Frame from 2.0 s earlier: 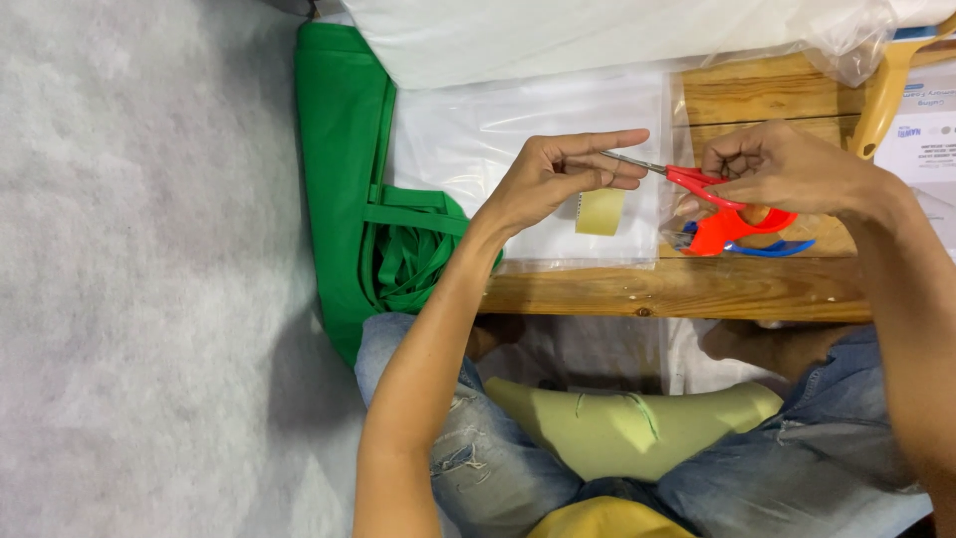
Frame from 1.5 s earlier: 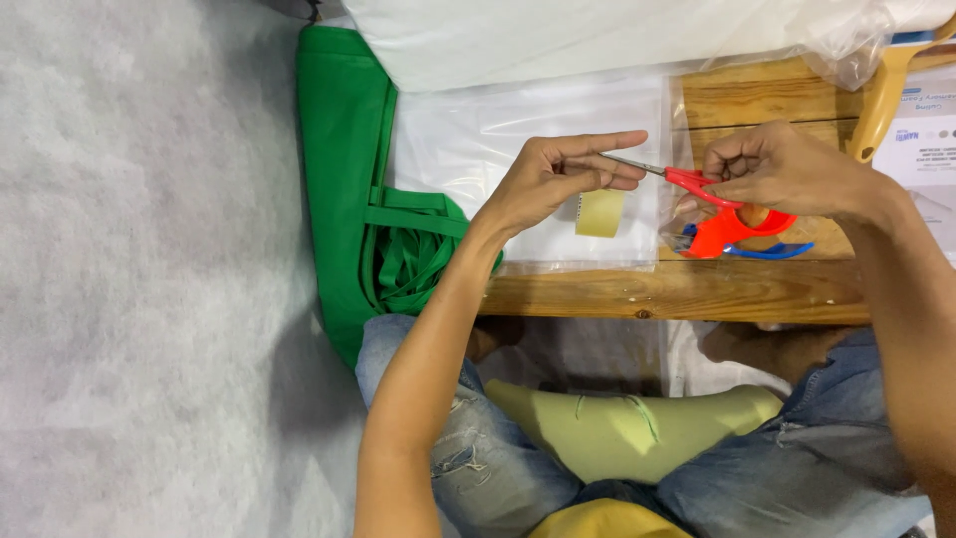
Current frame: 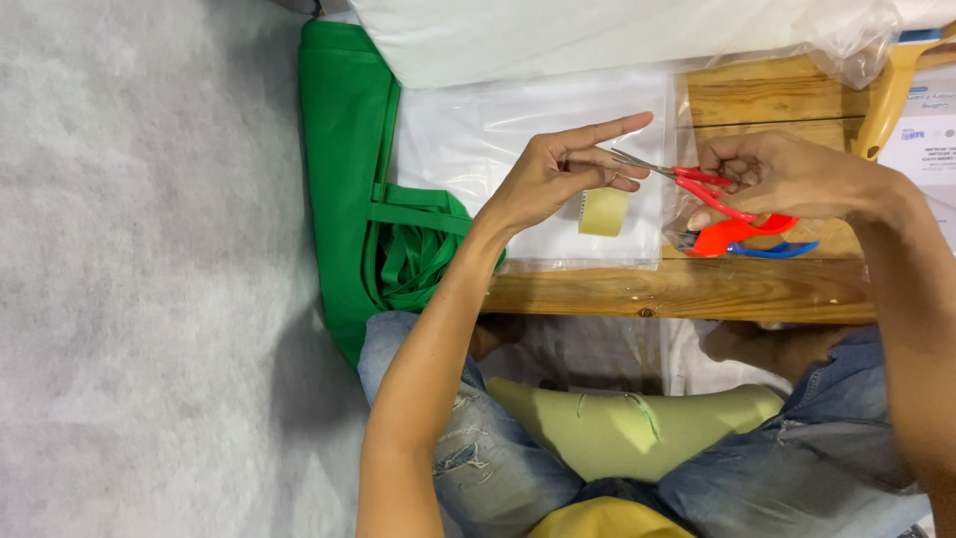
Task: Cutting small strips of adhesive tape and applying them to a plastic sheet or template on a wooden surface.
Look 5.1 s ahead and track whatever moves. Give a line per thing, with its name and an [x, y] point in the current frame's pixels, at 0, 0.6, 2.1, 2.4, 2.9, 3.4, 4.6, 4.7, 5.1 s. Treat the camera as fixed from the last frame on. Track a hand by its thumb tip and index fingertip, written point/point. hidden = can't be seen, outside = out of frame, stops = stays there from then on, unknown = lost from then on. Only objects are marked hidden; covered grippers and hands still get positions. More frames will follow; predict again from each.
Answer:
red-handled scissors: [684, 176] [941, 154] [916, 204] stops
small strip of clear tape: hidden hidden [665, 143] [740, 152] [787, 265] [777, 269] hidden hidden hidden
left hand: [608, 175]/[643, 124] [609, 174]/[642, 117] [624, 190]/[660, 152] [629, 183]/[650, 146] [625, 176]/[646, 140] [624, 178]/[644, 144] [625, 176]/[645, 141] [627, 174]/[645, 140] [624, 168]/[644, 131]
right hand: [686, 220]/[707, 210] [949, 167]/outside [676, 146]/[678, 136] [740, 150]/[747, 152] [798, 273]/[790, 265] [779, 281]/[772, 263] [746, 284]/[762, 256] [746, 287]/[762, 256] [768, 239]/[767, 222]

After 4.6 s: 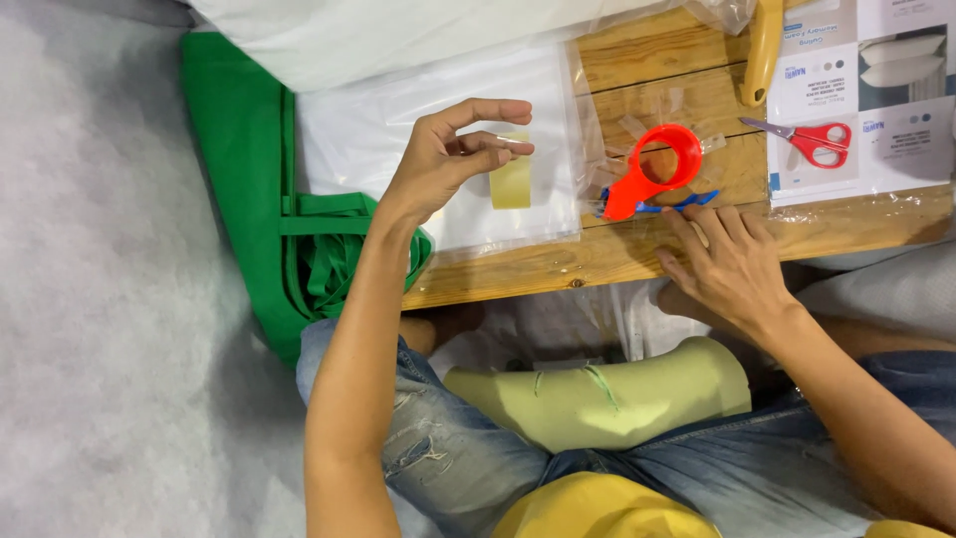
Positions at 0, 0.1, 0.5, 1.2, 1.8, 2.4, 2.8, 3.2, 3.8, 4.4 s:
roll of clear yellowish tape: [509, 175] [509, 175] [509, 175] [509, 175] [509, 175] [508, 165] [521, 193] [635, 290] [701, 373] [749, 415]
left hand: [511, 152]/[523, 115] [511, 150]/[522, 114] [508, 145]/[519, 105] [505, 140]/[512, 97] [516, 132]/[513, 118] [508, 130]/[506, 120] [509, 130]/[506, 117] [602, 203]/[602, 192] [620, 268]/[620, 256] [685, 358]/[694, 316]
right hand: [660, 239]/[669, 210] [660, 242]/[668, 210] [664, 194]/[658, 178] [536, 140]/[543, 138] [530, 140]/[535, 129] [508, 199]/[522, 188] [526, 221]/[538, 215] [612, 310]/[621, 305] [674, 382]/[683, 379] [713, 399]/[705, 398]

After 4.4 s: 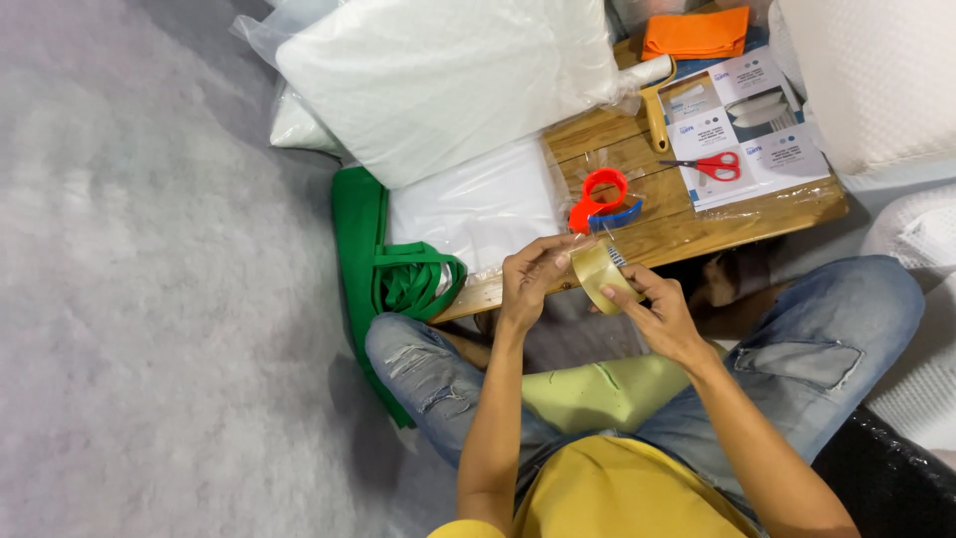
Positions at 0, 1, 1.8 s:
roll of clear yellowish tape: [603, 275] [591, 291] [597, 374]
left hand: [570, 254]/[578, 237] [578, 284]/[585, 262] [583, 337]/[598, 342]
right hand: [600, 286]/[601, 292] [584, 306]/[583, 279] [584, 367]/[598, 357]

